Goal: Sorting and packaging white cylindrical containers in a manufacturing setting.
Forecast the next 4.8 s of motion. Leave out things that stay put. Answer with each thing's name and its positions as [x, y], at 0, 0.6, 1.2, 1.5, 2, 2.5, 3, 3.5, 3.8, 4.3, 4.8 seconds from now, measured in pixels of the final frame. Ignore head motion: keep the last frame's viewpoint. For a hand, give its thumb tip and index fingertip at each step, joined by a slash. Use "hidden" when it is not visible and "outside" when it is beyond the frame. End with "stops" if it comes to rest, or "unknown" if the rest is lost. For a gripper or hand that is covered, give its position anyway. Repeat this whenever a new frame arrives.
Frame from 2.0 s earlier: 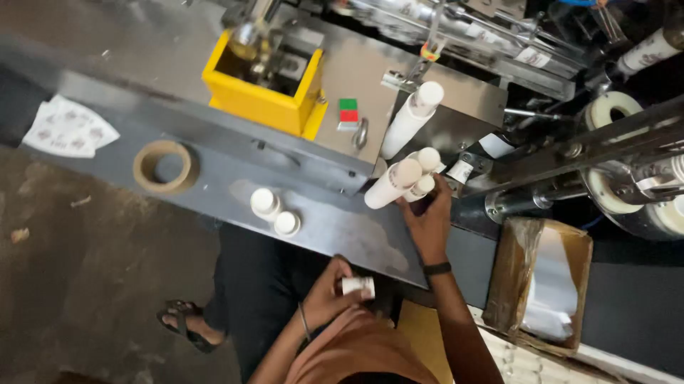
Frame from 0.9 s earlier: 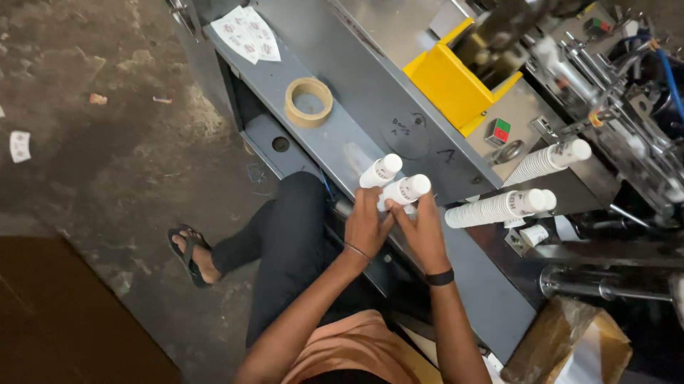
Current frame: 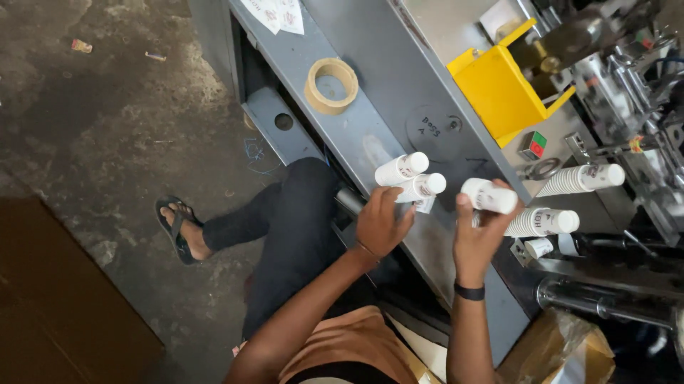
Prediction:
tall stack of white paper cups: [538, 222] [538, 222] [538, 222] [512, 227] [490, 229] [513, 250] [510, 249] [510, 249] [510, 249] [510, 249] [515, 253]
tall stack of white paper cups: [579, 221] [579, 221] [642, 240] [607, 238] [665, 257] stops
short stack of white paper cups: [488, 196] [457, 231] [640, 240] hidden hidden hidden hidden hidden hidden hidden hidden
crushed printed paper cup: [539, 246] [539, 246] [539, 246] [539, 246] [539, 246] [507, 281] [429, 281] [460, 307] [445, 288] [434, 279] [419, 262]
left hand: [413, 210]/[400, 188] [430, 248]/[431, 220] [490, 252]/[487, 238] [512, 247]/[498, 213] [487, 248]/[476, 221] [511, 270]/[501, 243] [463, 299]/[461, 280] [496, 337]/[504, 308] [481, 306]/[483, 287] [471, 296]/[480, 273] [456, 274]/[448, 265]
right hand: [457, 198]/[493, 184] [442, 240]/[461, 223] [605, 239]/[645, 239] [549, 232]/[573, 216] [507, 243]/[535, 225] [518, 297]/[543, 287] [464, 316]/[488, 288] [520, 293]/[513, 272] [537, 277]/[557, 265] [462, 295]/[464, 292] [493, 255]/[521, 251]

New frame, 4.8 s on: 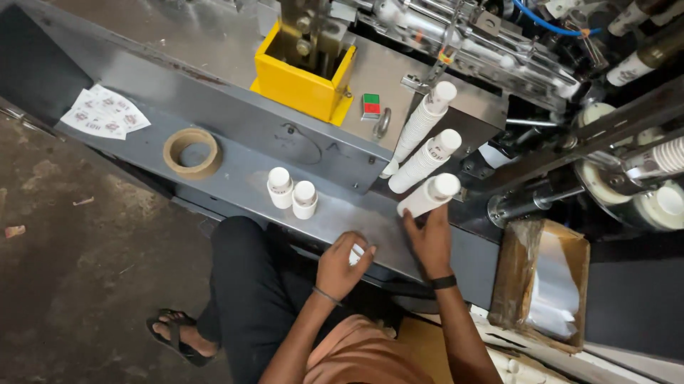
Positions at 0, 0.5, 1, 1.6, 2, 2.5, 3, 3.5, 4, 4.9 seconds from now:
tall stack of white paper cups: [429, 196] [435, 132] stops
crushed printed paper cup: [356, 254] [355, 255] [353, 254] [352, 255] [377, 233] [387, 215] [382, 206] [383, 207] [373, 218] [368, 220]
white paper scrap: [493, 156] [493, 156] [493, 156] [493, 156] [493, 156] [486, 133] [485, 134] [484, 135] [483, 136] [443, 317]
left hand: [373, 250]/[363, 247] [371, 251]/[361, 247] [370, 252]/[360, 247] [371, 252]/[361, 246] [399, 236]/[378, 217] [401, 214]/[392, 194] [395, 206]/[382, 183] [399, 206]/[384, 184] [389, 217]/[376, 197] [382, 213]/[366, 213]
right hand: [404, 212]/[426, 194] [428, 189]/[449, 174] [406, 179]/[411, 165] [383, 186]/[391, 178] [489, 175]/[476, 165] [487, 130]/[500, 127] [493, 98]/[496, 92] [472, 89]/[472, 94] [484, 139]/[479, 137] [459, 291]/[453, 296]

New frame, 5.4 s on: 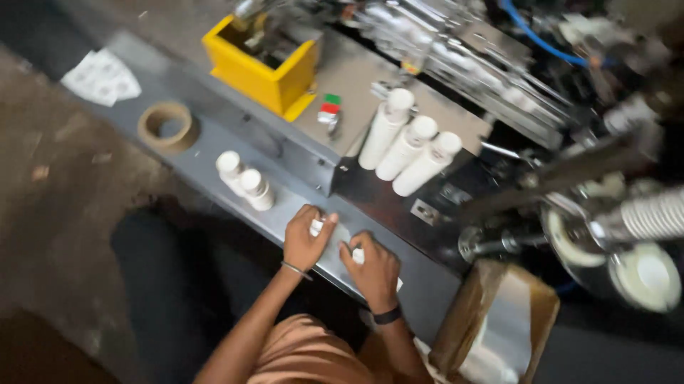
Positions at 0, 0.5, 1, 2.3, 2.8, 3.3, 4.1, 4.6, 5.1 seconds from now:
tall stack of white paper cups: [426, 164] [426, 164] [426, 164] hidden hidden hidden [443, 162] [348, 216] [340, 203]
crushed printed paper cup: [317, 227] [322, 235] [336, 236] hidden hidden hidden hidden hidden hidden
white paper scrap: [360, 257] [338, 244] [349, 260] hidden hidden hidden hidden hidden hidden
left hand: [333, 216]/[316, 226] [303, 215]/[323, 219] [318, 230]/[326, 224] unknown
right hand: [340, 246]/[353, 243] [314, 256]/[333, 220] [336, 254]/[348, 229] unknown

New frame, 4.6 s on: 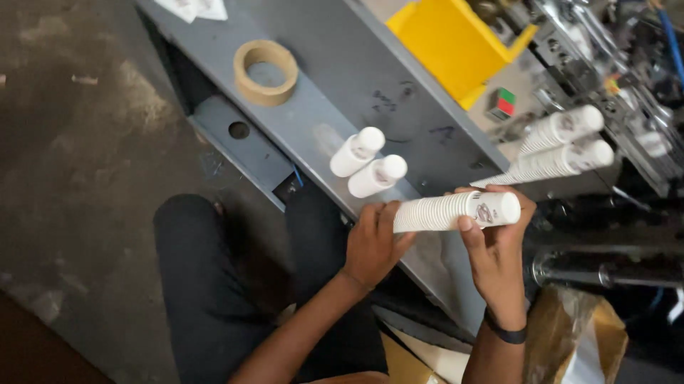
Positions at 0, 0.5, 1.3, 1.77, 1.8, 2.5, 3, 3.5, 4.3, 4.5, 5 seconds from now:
tall stack of white paper cups: [454, 211] [429, 192] [489, 196] hidden hidden hidden hidden hidden hidden hidden hidden
left hand: [414, 236]/[397, 204] [396, 214]/[376, 190] [393, 221]/[371, 197] [405, 237]/[391, 213] [405, 236]/[391, 213] [406, 242]/[389, 213] [405, 241]/[390, 211] [402, 242]/[392, 215] [399, 240]/[392, 217] [398, 240]/[393, 219] [398, 240]/[389, 213]
right hand: [466, 215]/[490, 190] [394, 213]/[414, 175] [427, 207]/[463, 177] [400, 232]/[418, 205] [401, 233]/[418, 205] [421, 231]/[456, 207] [426, 248]/[452, 223] [430, 245]/[450, 220] [418, 242]/[441, 218] [417, 243]/[440, 219] [419, 231]/[455, 205]

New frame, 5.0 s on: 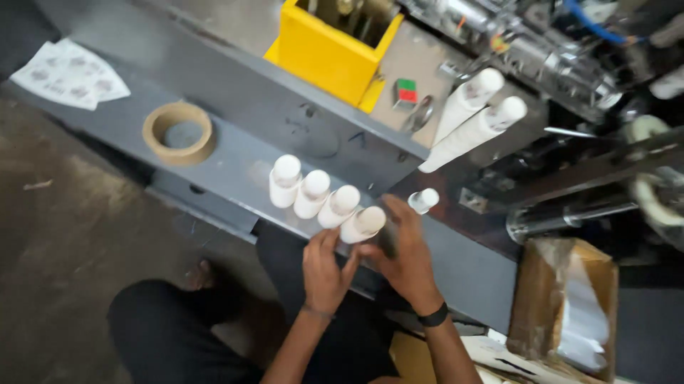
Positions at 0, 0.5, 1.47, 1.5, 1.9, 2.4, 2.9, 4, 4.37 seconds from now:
tall stack of white paper cups: [473, 133] [473, 133] [420, 235] [420, 235] [449, 251] hidden hidden hidden hidden
small white paper cup stack: [423, 201] [516, 146] hidden hidden hidden hidden hidden hidden hidden
small white paper cup stack: hidden hidden hidden hidden hidden [459, 245] [445, 225] stops
clear plastic sleeve: hidden hidden hidden hidden hidden hidden [578, 291] [453, 346] [362, 366]
left hand: [358, 251]/[337, 230] [358, 255]/[338, 236] [386, 263]/[362, 243] [387, 262]/[362, 242] [407, 281]/[380, 256] [403, 279]/[385, 257] [395, 289]/[381, 271] [461, 373]/[455, 351] [342, 361]/[340, 366]
right hand: [366, 241]/[392, 203] [489, 146]/[524, 129] [378, 261]/[383, 234] [377, 262]/[382, 236] [420, 269]/[441, 231] [424, 252]/[457, 224] [582, 261]/[582, 251] [464, 343]/[452, 311] outside/[372, 369]

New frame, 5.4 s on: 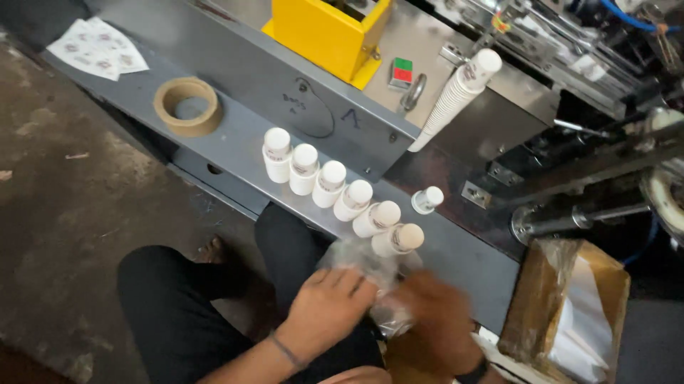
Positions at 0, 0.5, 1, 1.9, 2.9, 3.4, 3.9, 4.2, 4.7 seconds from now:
short stack of white paper cups: [376, 219] [376, 219] [376, 219] [376, 219] [376, 219] [391, 238] [367, 278] [350, 308] hidden
short stack of white paper cups: [398, 240] [386, 281] [364, 358] hidden hidden hidden hidden hidden hidden
clear plastic sleeve: [369, 279] [391, 293] [386, 327] [384, 319] [342, 272] [406, 239] [359, 310] [358, 307] [407, 314]
left hand: [368, 301]/[370, 291] [359, 306]/[363, 287] [381, 352]/[390, 320] [379, 315]/[376, 307] [350, 306]/[348, 314] [365, 272]/[381, 255] [341, 305]/[345, 292] [361, 298]/[361, 275] [365, 305]/[368, 309]
right hand: [407, 304]/[396, 286] [385, 310]/[381, 295] [374, 327]/[390, 310] [374, 339]/[380, 298] [359, 312]/[354, 306] [408, 253]/[411, 235] [334, 319]/[338, 311] [363, 295]/[360, 285] [389, 312]/[398, 270]

